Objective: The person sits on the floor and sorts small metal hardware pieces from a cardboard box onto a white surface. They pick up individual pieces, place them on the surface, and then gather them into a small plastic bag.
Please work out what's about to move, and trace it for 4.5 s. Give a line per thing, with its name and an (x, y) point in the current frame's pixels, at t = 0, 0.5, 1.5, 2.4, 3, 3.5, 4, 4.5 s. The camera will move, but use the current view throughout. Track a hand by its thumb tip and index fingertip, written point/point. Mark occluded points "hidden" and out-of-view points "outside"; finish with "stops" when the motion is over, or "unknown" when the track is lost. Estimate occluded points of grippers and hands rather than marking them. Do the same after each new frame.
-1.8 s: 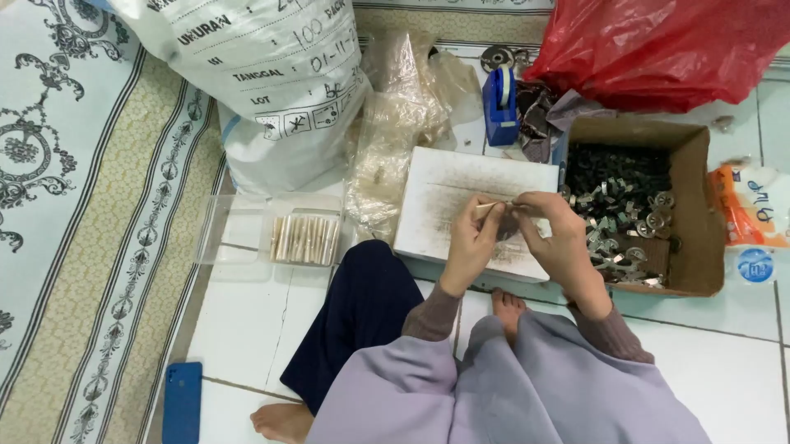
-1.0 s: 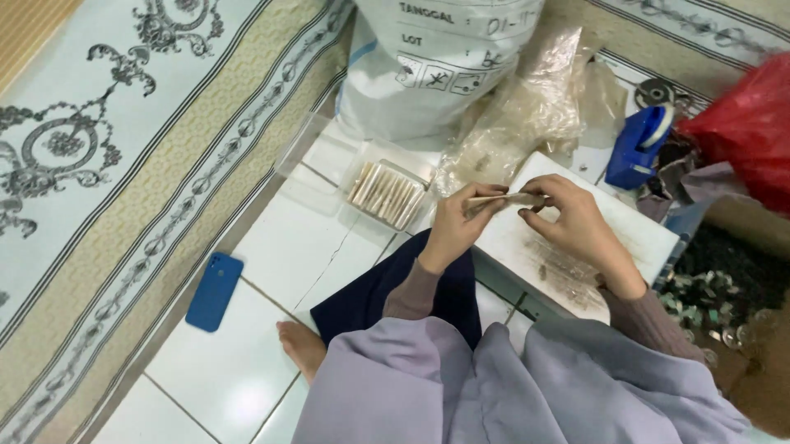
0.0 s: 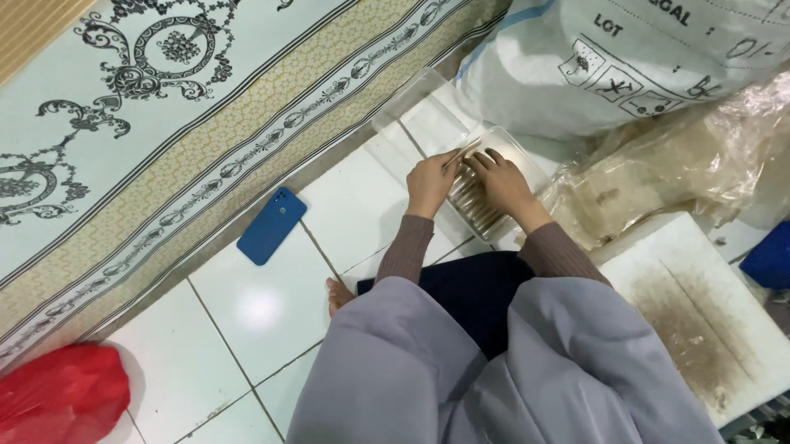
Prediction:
small plastic packet of metal pieces: (463, 153) (475, 161) (474, 164) (470, 165) hidden hidden hidden hidden
left hand: (457, 160)/(461, 152) (464, 167)/(472, 159) (451, 176)/(458, 162) (463, 194)/(454, 173) (480, 193)/(467, 164) (613, 230)/(608, 192) (757, 359)/(779, 319) outside
right hand: (482, 185)/(469, 163) (483, 188)/(476, 175) (481, 177)/(476, 169) (483, 180)/(483, 157) (502, 193)/(515, 160) (669, 263)/(724, 235) (770, 396)/outside outside

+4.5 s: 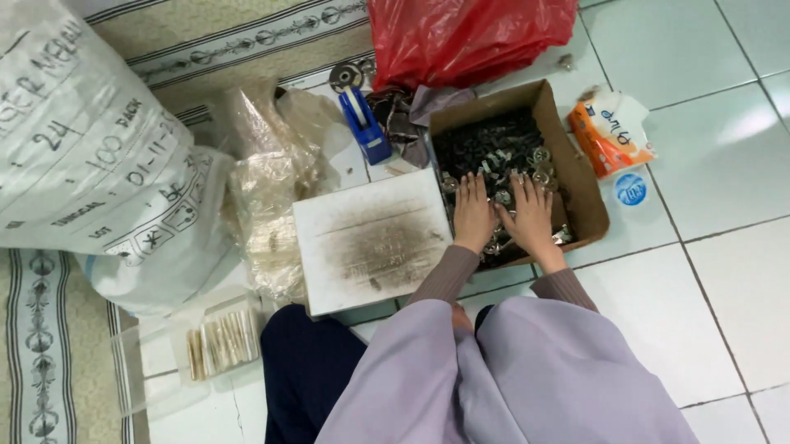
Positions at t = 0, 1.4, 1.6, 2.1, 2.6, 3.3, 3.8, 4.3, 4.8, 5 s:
left hand: (491, 204)/(479, 174) (496, 226)/(492, 209) (498, 227)/(491, 207) (492, 222)/(492, 212) (495, 220)/(492, 193) (508, 217)/(507, 206) (499, 199)/(495, 193) (499, 217)/(493, 201) (494, 220)/(493, 199) (491, 225)/(489, 199)
right hand: (495, 206)/(513, 176) (505, 234)/(513, 220) (512, 231)/(513, 222) (530, 206)/(530, 198) (517, 225)/(510, 212) (514, 211)/(514, 204) (531, 195)/(535, 189) (517, 212)/(517, 200) (512, 209)/(520, 197) (500, 204)/(522, 190)

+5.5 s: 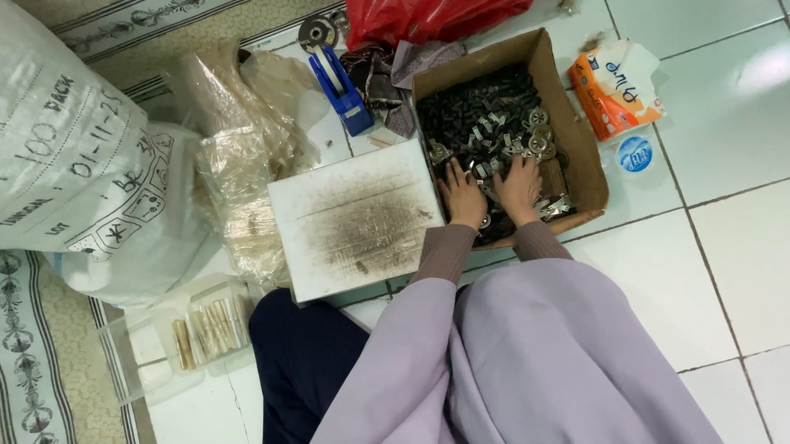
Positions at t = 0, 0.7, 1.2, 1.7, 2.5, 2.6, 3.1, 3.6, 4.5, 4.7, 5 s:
small silver metal clip: hidden hidden (496, 165) (502, 165) (466, 173) (439, 174) (399, 182) (461, 165) (474, 170) (442, 171) (392, 195)
left hand: (477, 191)/(468, 173) (486, 194)/(487, 171) (496, 164)/(491, 159) (497, 161)/(496, 159) (450, 173)/(446, 165) (420, 177)/(417, 171) (383, 198)/(382, 183) (457, 169)/(454, 158) (462, 173)/(462, 170) (419, 177)/(419, 173) (375, 209)/(372, 208)
right hand: (497, 173)/(515, 159) (495, 172)/(502, 161) (495, 176)/(499, 159) (512, 167)/(515, 159) (482, 168)/(480, 161) (460, 176)/(459, 169) (400, 181)/(396, 184) (457, 173)/(455, 164) (478, 165)/(478, 156) (450, 162)/(451, 153) (394, 196)/(395, 186)

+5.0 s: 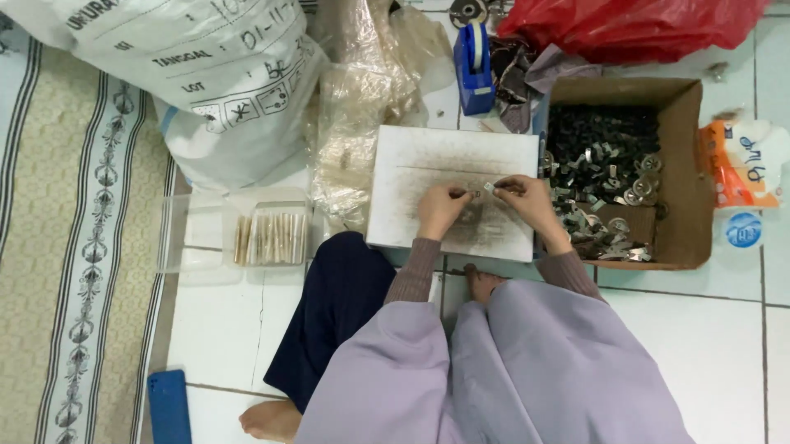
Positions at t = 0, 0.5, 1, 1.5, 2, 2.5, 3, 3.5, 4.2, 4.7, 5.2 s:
small silver metal clip: (481, 191) (460, 197) (463, 187) stops
small silver metal clip: hidden hidden hidden hidden hidden hidden (603, 168) (608, 165) (616, 171) (616, 173) (519, 157)
left hand: (471, 195)/(465, 195) (465, 202)/(445, 192) (468, 196)/(449, 189) (576, 191)/(588, 169) (548, 195)/(552, 184) (572, 177)/(573, 166) (599, 166)/(594, 159) (600, 154)/(583, 154) (613, 175)/(613, 170) (610, 173)/(611, 171) (516, 166)/(508, 164)
right hand: (493, 191)/(496, 182) (470, 196)/(471, 189) (492, 177)/(489, 173) (582, 184)/(579, 178) (574, 198)/(568, 182) (573, 200)/(569, 193) (603, 175)/(601, 173) (616, 170)/(615, 168) (612, 176)/(615, 174) (616, 173)/(617, 174) (572, 170)/(575, 165)

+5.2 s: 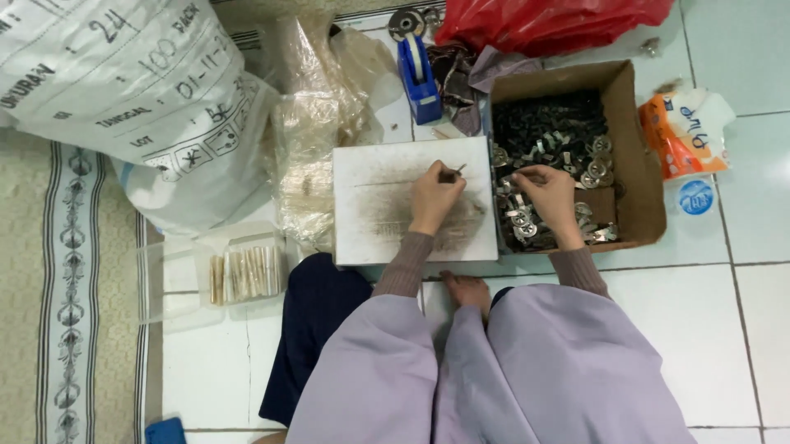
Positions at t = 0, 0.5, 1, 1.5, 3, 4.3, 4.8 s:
small silver metal clip: (458, 171) (425, 197) (424, 194) (426, 185) stops
small silver metal clip: hidden hidden hidden hidden (548, 176) (433, 175) (429, 175)
left hand: (459, 180)/(452, 178) (415, 203)/(417, 194) (421, 200)/(417, 191) (436, 182)/(431, 168) (550, 171)/(542, 168) (415, 180)/(411, 176) (409, 182)/(415, 172)
right hand: (513, 176)/(516, 170) (430, 196)/(428, 188) (435, 195)/(436, 189) (503, 152)/(500, 148) (557, 184)/(558, 168) (443, 178)/(439, 165) (436, 171)/(433, 163)

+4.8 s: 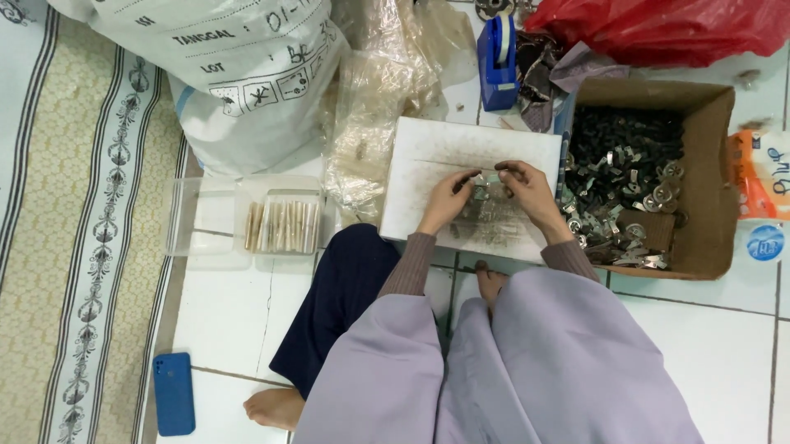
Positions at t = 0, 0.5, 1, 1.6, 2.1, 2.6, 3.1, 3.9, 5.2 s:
left hand: (474, 179)/(479, 170) (485, 178)/(482, 175) (481, 173)/(480, 165) (472, 180)/(470, 177) (590, 190)/(590, 180) (576, 206)/(580, 198) (587, 203)/(593, 192) (596, 186)/(591, 175) (559, 191)/(546, 159)
right hand: (501, 173)/(498, 164) (489, 182)/(489, 170) (497, 180)/(489, 176) (491, 185)/(491, 180) (601, 179)/(596, 171) (593, 228)/(597, 212) (608, 201)/(609, 204) (610, 182)/(612, 172) (621, 174)/(624, 167)

